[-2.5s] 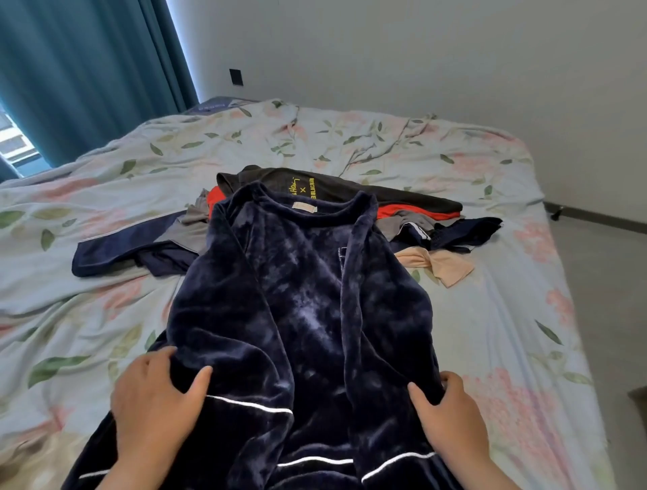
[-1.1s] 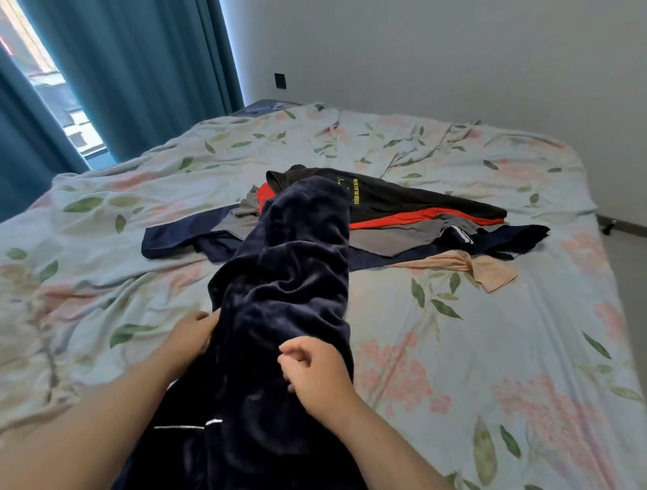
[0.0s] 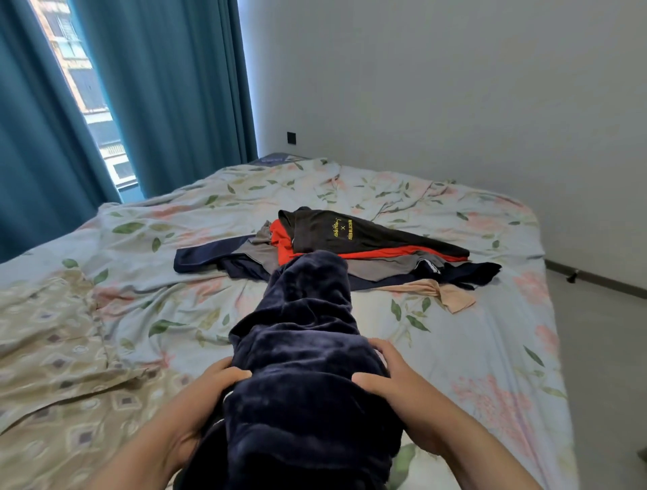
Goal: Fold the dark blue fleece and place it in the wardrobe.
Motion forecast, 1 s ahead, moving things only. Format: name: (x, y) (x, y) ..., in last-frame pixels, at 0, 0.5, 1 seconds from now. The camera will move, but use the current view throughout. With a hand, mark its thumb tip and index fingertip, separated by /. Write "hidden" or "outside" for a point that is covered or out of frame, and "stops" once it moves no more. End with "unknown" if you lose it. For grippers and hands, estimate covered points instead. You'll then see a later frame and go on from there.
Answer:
dark blue fleece top: (303, 379) (305, 358) (306, 342)

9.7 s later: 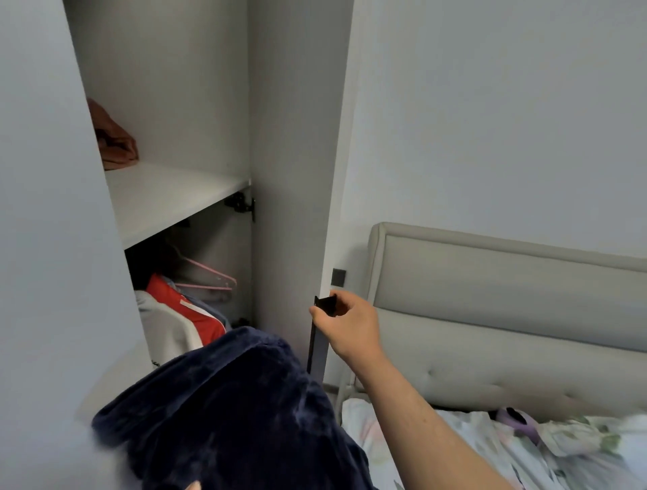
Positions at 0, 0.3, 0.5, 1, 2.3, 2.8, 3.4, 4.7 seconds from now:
dark blue fleece top: hidden hidden hidden hidden (255, 356) (190, 191) (214, 74) (116, 8)

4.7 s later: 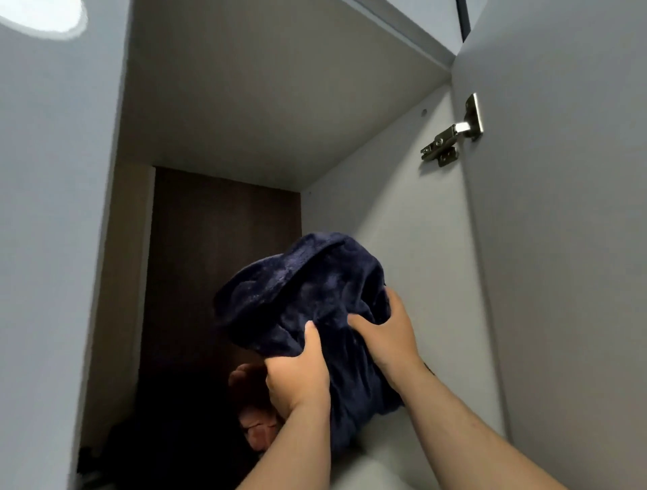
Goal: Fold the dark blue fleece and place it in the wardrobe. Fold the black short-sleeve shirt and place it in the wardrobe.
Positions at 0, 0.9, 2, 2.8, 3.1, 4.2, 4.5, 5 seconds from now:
dark blue fleece top: (323, 313) (291, 357) (309, 357) (259, 423) (259, 423) hidden hidden hidden
left hand: (304, 317)/(288, 349) (277, 328)/(267, 316) (296, 325)/(285, 324) outside/(436, 412) outside unknown
right hand: (343, 315)/(360, 287) (295, 316)/(295, 299) (318, 333)/(317, 322) (485, 463)/(474, 383) outside unknown

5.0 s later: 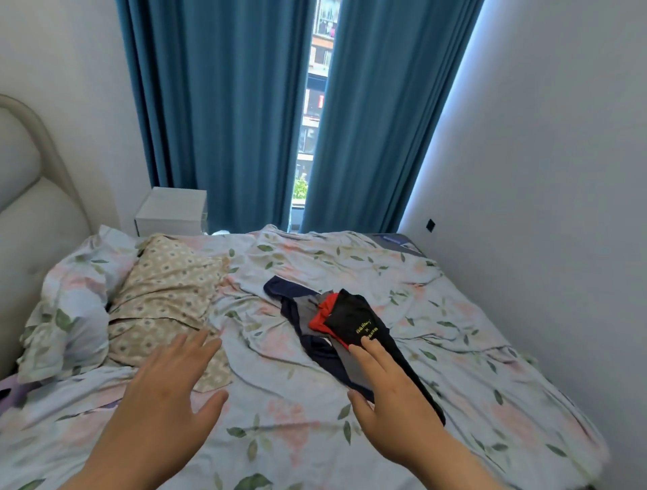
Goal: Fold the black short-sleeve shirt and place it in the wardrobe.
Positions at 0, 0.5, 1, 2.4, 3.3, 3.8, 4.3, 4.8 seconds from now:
black pants with yellow lettering: (369, 336) (369, 336) (369, 336) (376, 350) (429, 380) (433, 401) (427, 407) (434, 399)
left hand: (229, 389)/(223, 331) (366, 355)/(355, 318) (416, 362)/(401, 337) (393, 368)/(383, 365) (446, 394)/(445, 393) (422, 384)/(415, 387) (417, 403)/(414, 404) (418, 388)/(416, 385)
right hand: (345, 385)/(347, 337) (467, 371)/(463, 338) (494, 377)/(484, 354) (406, 371)/(408, 374) (441, 360)/(438, 353) (447, 395)/(439, 379) (449, 397)/(449, 394) (461, 393)/(461, 387)

